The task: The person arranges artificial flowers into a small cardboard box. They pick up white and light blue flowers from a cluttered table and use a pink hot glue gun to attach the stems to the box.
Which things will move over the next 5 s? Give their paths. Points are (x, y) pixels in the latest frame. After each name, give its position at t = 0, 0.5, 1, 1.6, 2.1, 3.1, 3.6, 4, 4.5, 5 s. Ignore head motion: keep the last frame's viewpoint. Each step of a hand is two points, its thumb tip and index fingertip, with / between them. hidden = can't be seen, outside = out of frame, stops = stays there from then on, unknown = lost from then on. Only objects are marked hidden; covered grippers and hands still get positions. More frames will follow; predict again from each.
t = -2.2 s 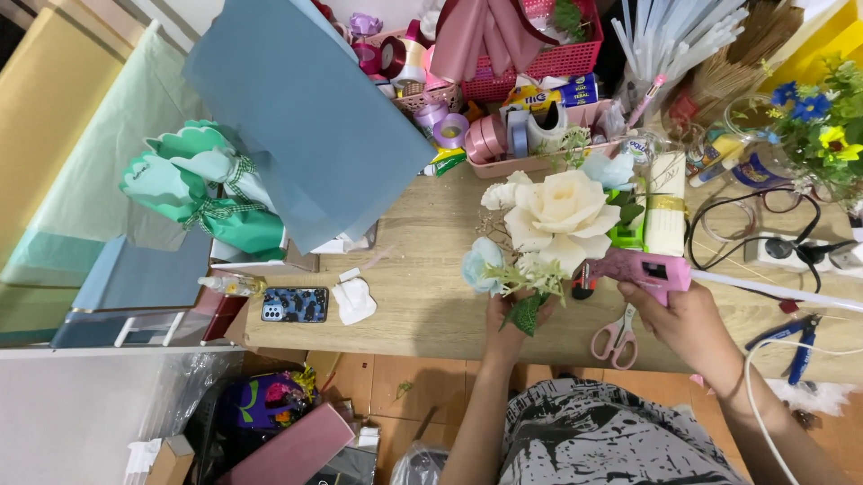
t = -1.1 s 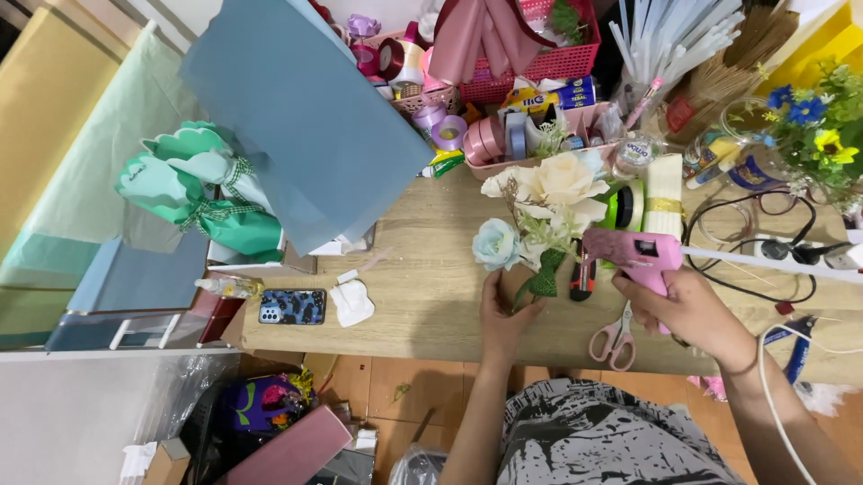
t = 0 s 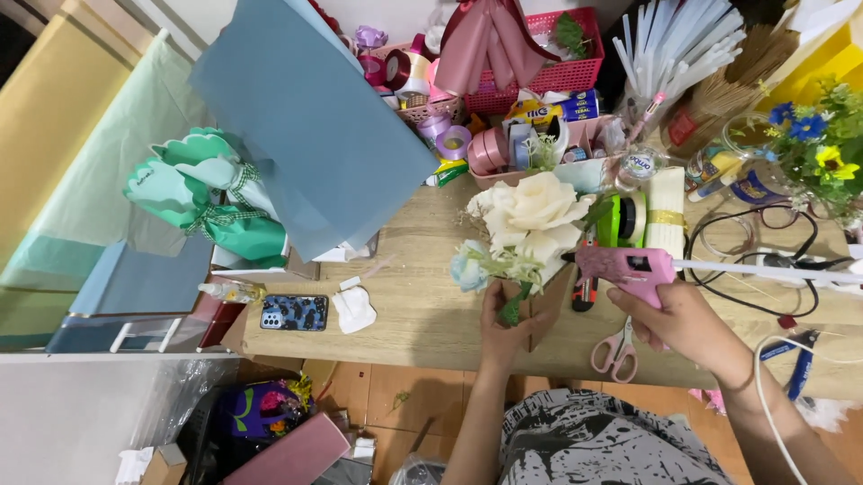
pink hot glue gun: (630, 268) (635, 268) (631, 271) (644, 274) (645, 283) (638, 276) (632, 277) (643, 276) (616, 288) (628, 291)
left hand: (539, 316)/(504, 279) (542, 312)/(503, 278) (540, 316)/(504, 282) (536, 324)/(513, 290) (528, 319)/(499, 280) (533, 316)/(506, 280) (533, 315)/(498, 284) (504, 303)/(491, 272) (547, 322)/(484, 263) (569, 322)/(498, 265)
right hand: (614, 298)/(644, 343) (620, 294)/(646, 326) (616, 297)/(637, 330) (628, 303)/(655, 346) (634, 313)/(668, 353) (624, 303)/(647, 328) (619, 303)/(619, 275) (623, 305)/(630, 326) (589, 310)/(579, 300) (608, 312)/(603, 313)

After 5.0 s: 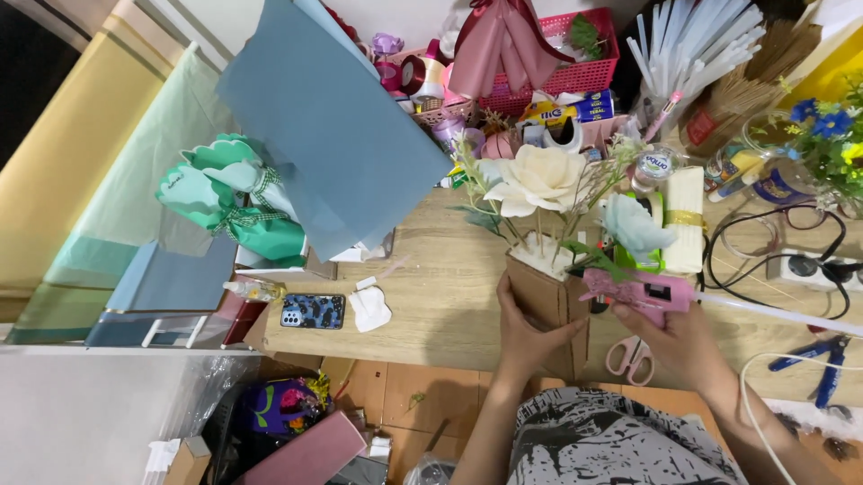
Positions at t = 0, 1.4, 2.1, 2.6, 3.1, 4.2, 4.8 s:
cardboard box with artificial flowers: (549, 263) (558, 264) (560, 266) (568, 265) (576, 263) (609, 262) (604, 269)
pink hot glue gun: (642, 291) (658, 302) (660, 299) (665, 295) (674, 293) (673, 272) (660, 281)
left hand: (580, 320)/(511, 264) (584, 322)/(513, 269) (583, 328)/(524, 272) (579, 328)/(532, 266) (564, 325)/(531, 271) (606, 322)/(584, 268) (606, 331)/(577, 276)
right hand: (621, 311)/(617, 312) (638, 323)/(644, 319) (639, 323)/(655, 317) (644, 323)/(657, 318) (642, 318)/(637, 306) (655, 298)/(687, 327) (642, 305)/(680, 339)

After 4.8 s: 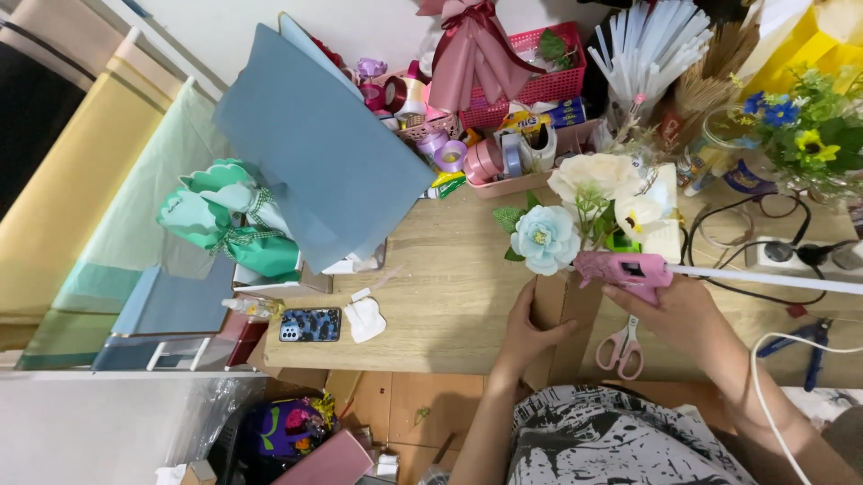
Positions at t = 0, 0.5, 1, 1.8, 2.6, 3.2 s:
cardboard box with artificial flowers: (572, 261) (555, 281) (555, 281) (555, 277) (547, 267) (526, 283)
pink hot glue gun: (626, 269) (603, 283) (603, 278) (602, 270) (611, 271) (588, 287)
left hand: (576, 320)/(549, 270) (559, 338)/(532, 293) (563, 340)/(531, 295) (563, 331)/(524, 285) (555, 328)/(515, 289) (540, 335)/(507, 297)
right hand: (611, 294)/(649, 324) (588, 304)/(620, 326) (589, 302)/(632, 321) (585, 294)/(628, 316) (596, 292)/(628, 316) (576, 306)/(575, 303)

